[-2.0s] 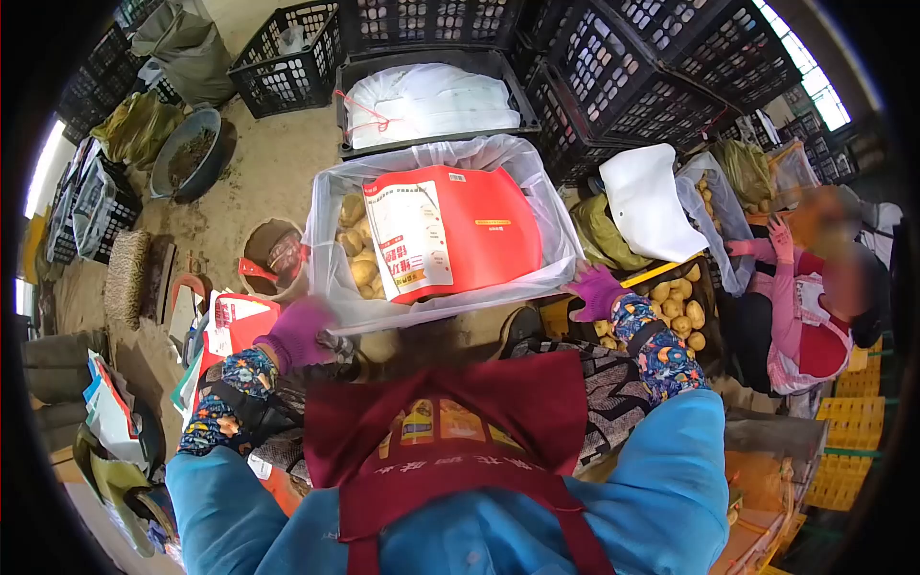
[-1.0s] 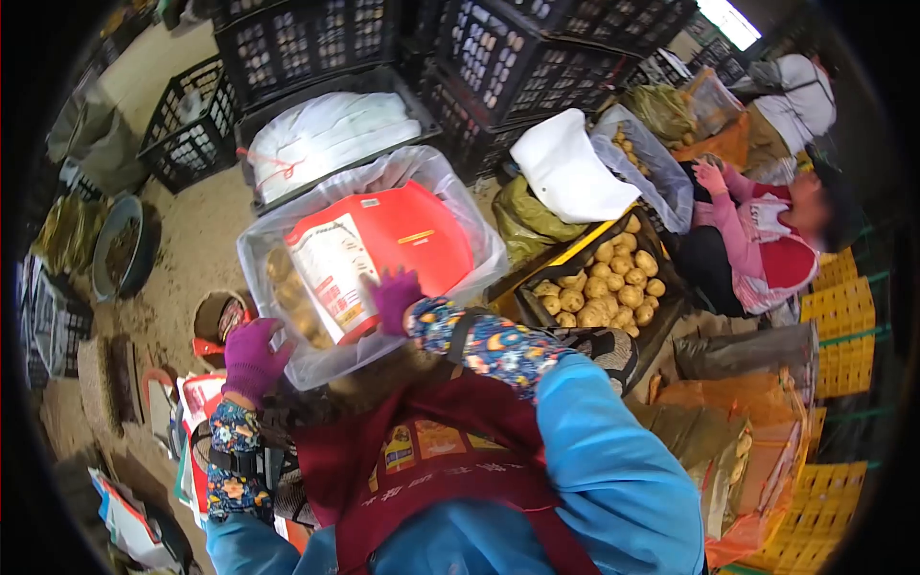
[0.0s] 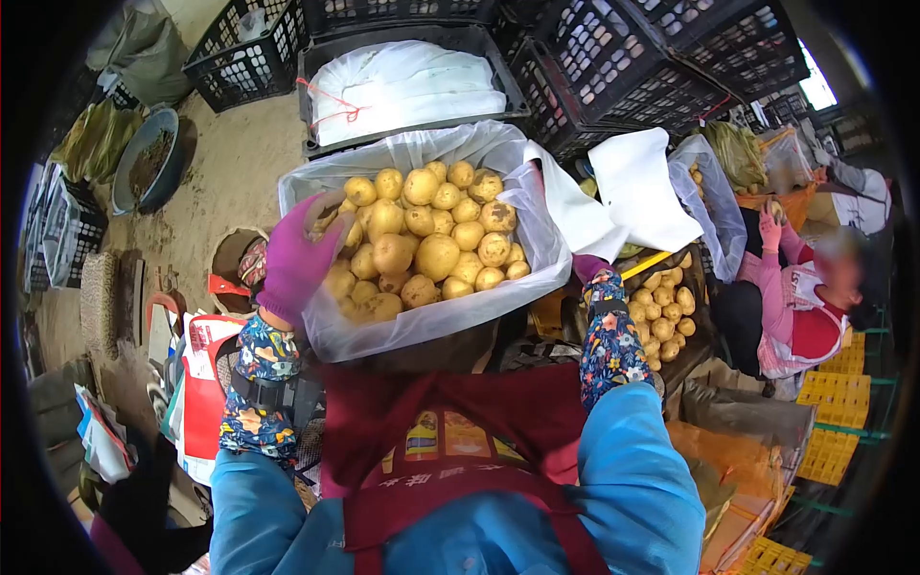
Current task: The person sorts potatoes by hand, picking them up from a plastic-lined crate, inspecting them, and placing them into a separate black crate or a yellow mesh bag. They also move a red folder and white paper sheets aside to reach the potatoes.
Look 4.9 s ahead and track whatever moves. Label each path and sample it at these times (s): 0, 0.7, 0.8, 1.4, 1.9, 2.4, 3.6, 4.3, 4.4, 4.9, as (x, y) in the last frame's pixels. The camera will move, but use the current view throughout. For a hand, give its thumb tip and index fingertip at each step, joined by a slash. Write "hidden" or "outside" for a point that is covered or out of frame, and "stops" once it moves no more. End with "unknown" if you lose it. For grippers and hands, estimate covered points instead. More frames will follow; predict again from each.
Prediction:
round yellow potato: (437, 256) (391, 247) (402, 226) (432, 219) (408, 217) (415, 218) (722, 349) (609, 405) stops
left hand: (344, 219)/(338, 196) (312, 182)/(327, 171) (329, 187)/(339, 173) (415, 246)/(404, 181) (418, 259)/(385, 177) (413, 255)/(387, 175) (367, 219)/(366, 188) (374, 299)/(374, 277) (375, 300)/(376, 279) (384, 268)/(382, 262)
right hand: (615, 224)/(608, 207) (381, 260)/(389, 222) (397, 245)/(406, 203) (408, 265)/(462, 182) (427, 227)/(441, 185) (452, 213)/(423, 188) (743, 360)/(731, 326) (610, 402)/(613, 401) (605, 398)/(609, 398) (723, 505)/(731, 492)

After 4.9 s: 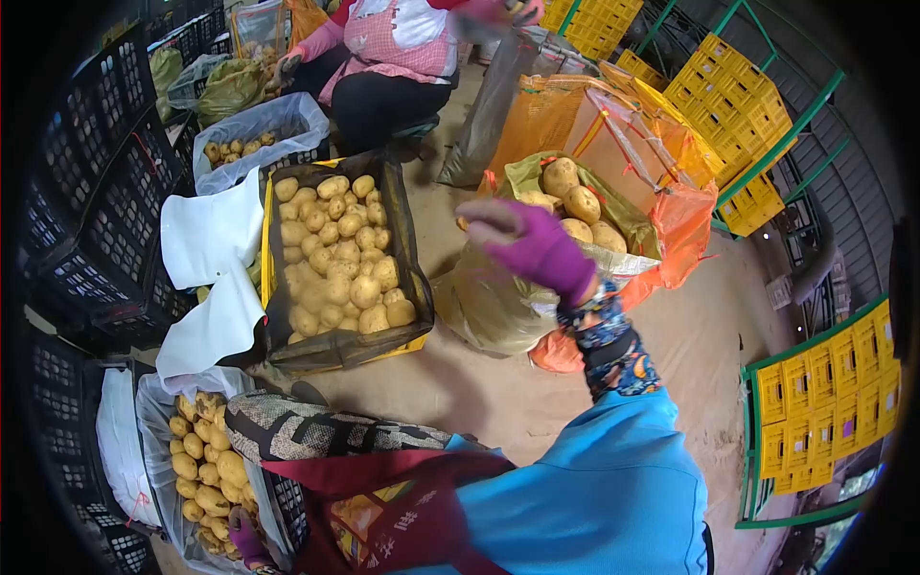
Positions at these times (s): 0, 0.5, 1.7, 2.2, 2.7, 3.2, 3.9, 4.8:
yellow potato: hidden hidden hidden hidden (228, 423) (178, 508) (180, 505) (183, 522)
left hand: (244, 511)/(242, 509) (250, 518)/(248, 516) (248, 516)/(242, 510) (196, 531)/(195, 522) (164, 563)/(165, 548) (174, 523)/(177, 503) (196, 517)/(162, 509) (173, 530)/(173, 511)
right hand: (477, 234)/(469, 210) (563, 152)/(561, 152) (556, 145)/(558, 140) (258, 262)/(234, 227) (241, 436)/(222, 422) (187, 515)/(160, 496) (160, 477)/(170, 485) (185, 527)/(164, 505)

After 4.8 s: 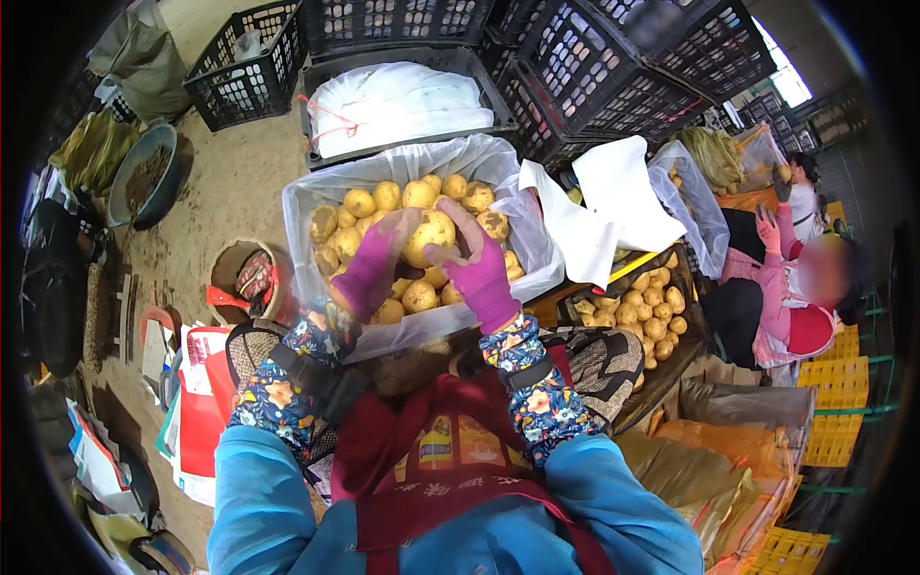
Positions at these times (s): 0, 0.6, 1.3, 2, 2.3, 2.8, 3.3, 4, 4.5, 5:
yellow potato: (428, 237) (653, 278) (625, 342) hidden hidden hidden hidden hidden hidden hidden
oval yellow potato: (435, 263) (435, 263) (435, 263) (416, 235) (405, 220) (405, 234) (371, 242) (319, 231) (395, 257) (397, 250)
yellow potato: hidden hidden hidden hidden hidden (412, 193) (412, 193) (354, 199) (406, 206) (421, 204)
left hand: (415, 221)/(427, 215) (387, 230)/(393, 213) (377, 227)/(376, 217) (357, 209)/(362, 202) (387, 244)/(355, 198) (406, 261)/(393, 207) (377, 256)/(367, 211) (292, 198)/(301, 191) (404, 221)/(400, 190) (425, 238)/(409, 182)
right hand: (430, 246)/(444, 208) (633, 290)/(651, 254) (632, 329)/(637, 322) (406, 238)/(413, 225) (412, 215)/(406, 226) (418, 223)/(412, 216) (406, 219)/(403, 214) (357, 205)/(354, 180) (425, 217)/(420, 183) (431, 224)/(428, 179)

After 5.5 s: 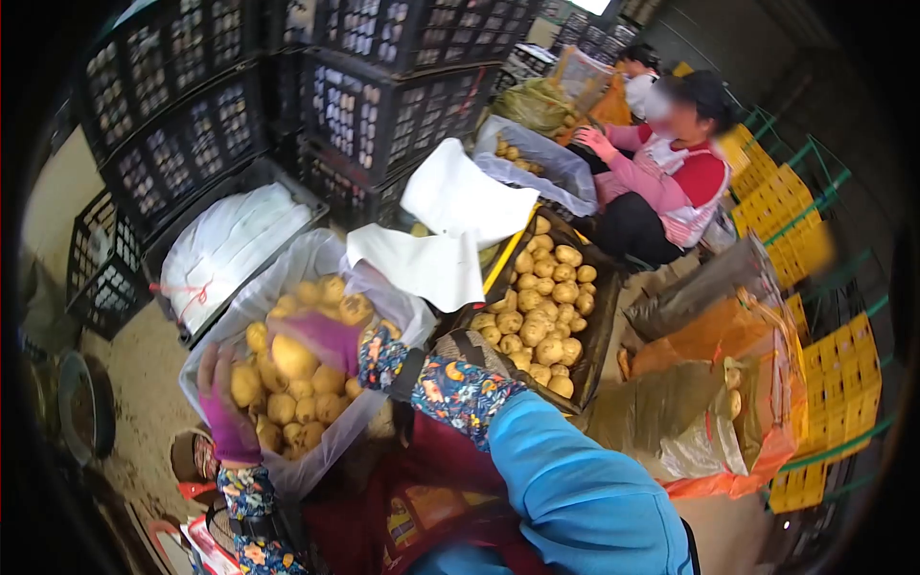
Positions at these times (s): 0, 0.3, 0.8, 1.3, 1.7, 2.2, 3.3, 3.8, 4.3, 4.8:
oval yellow potato: (246, 384) (287, 343) (570, 328) (548, 349) (548, 349) (548, 349) (534, 336) hidden hidden hidden
yellow potato: (293, 355) (327, 385) (572, 354) (585, 369) (571, 364) (572, 350) (574, 345) hidden hidden hidden
left hand: (247, 375)/(232, 344) (251, 364)/(256, 330) (242, 368)/(257, 347) (247, 366)/(262, 347) (248, 364)/(260, 347) (247, 368)/(261, 349) (250, 368)/(261, 349) (242, 377)/(252, 354) (195, 397)/(205, 382) (199, 389)/(213, 378)
right hand: (277, 342)/(264, 338) (291, 368)/(273, 314) (564, 332)/(568, 314) (576, 351)/(577, 346) (568, 369)/(569, 354) (558, 362)/(568, 346) (528, 344)/(535, 325) (485, 333)/(483, 317) (332, 364)/(308, 341) (333, 385)/(315, 352)

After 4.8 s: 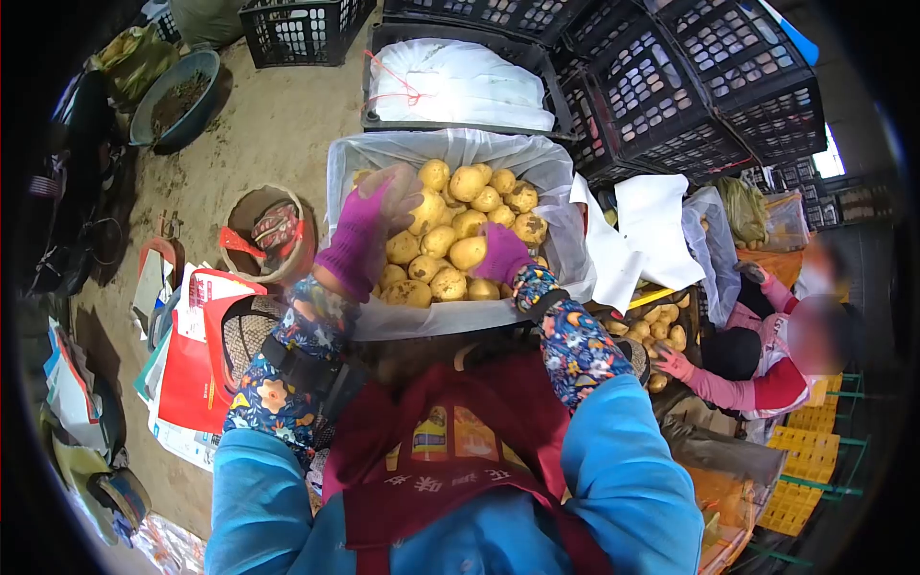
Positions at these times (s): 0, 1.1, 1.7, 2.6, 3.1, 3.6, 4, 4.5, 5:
large oblong yellow potato: (425, 211) (468, 208) (489, 200) (647, 266) (576, 319) hidden hidden hidden hidden
oval brownish-yellow potato: hidden hidden hidden hidden hidden (426, 213) (426, 213) (395, 197) (474, 224)
left hand: (402, 171)/(413, 174) (492, 227)/(497, 176) (511, 235)/(502, 161) (477, 198)/(491, 172) (480, 196)/(485, 179) (437, 176)/(449, 152) (303, 153)/(326, 130) (341, 161)/(339, 141) (479, 255)/(481, 203)
right hand: (473, 271)/(482, 232) (564, 201)/(516, 180) (554, 230)/(538, 177) (727, 330)/(711, 303) (598, 330)/(607, 325) (630, 295)/(628, 293) (468, 230)/(461, 201) (399, 185)/(387, 189) (501, 202)/(496, 204)

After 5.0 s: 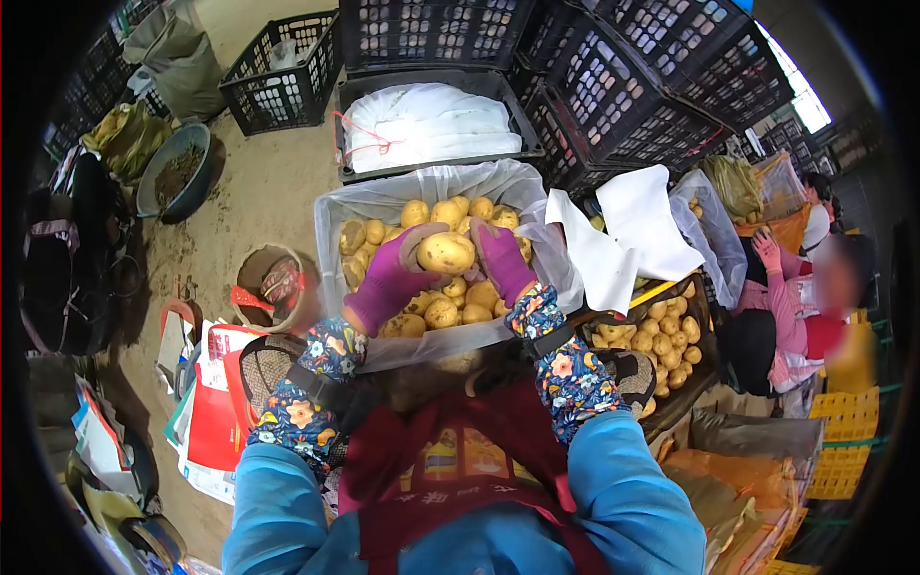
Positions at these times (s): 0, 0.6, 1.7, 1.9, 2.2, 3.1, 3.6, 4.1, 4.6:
oval brownish-yellow potato: (446, 253) (409, 233) (366, 270) (411, 289) (440, 307) (430, 288) (430, 301) (424, 297) (423, 292)
yellow potato with dirt spots: hidden hidden (403, 227) (440, 233) (455, 254) (457, 227) (441, 246) (440, 243) (453, 232)
left hand: (447, 279)/(443, 233) (395, 233)/(402, 216) (361, 232)/(369, 217) (426, 244)/(441, 235) (474, 267)/(483, 255) (444, 255)/(444, 218) (455, 264)/(448, 225) (428, 249)/(444, 254) (421, 229)/(451, 246)
right hand: (464, 228)/(465, 232) (435, 221)/(435, 220) (416, 232)/(394, 210) (445, 245)/(442, 215) (463, 247)/(467, 232) (469, 213)/(454, 215) (450, 235)/(460, 238) (449, 233)/(457, 224) (470, 213)/(447, 204)

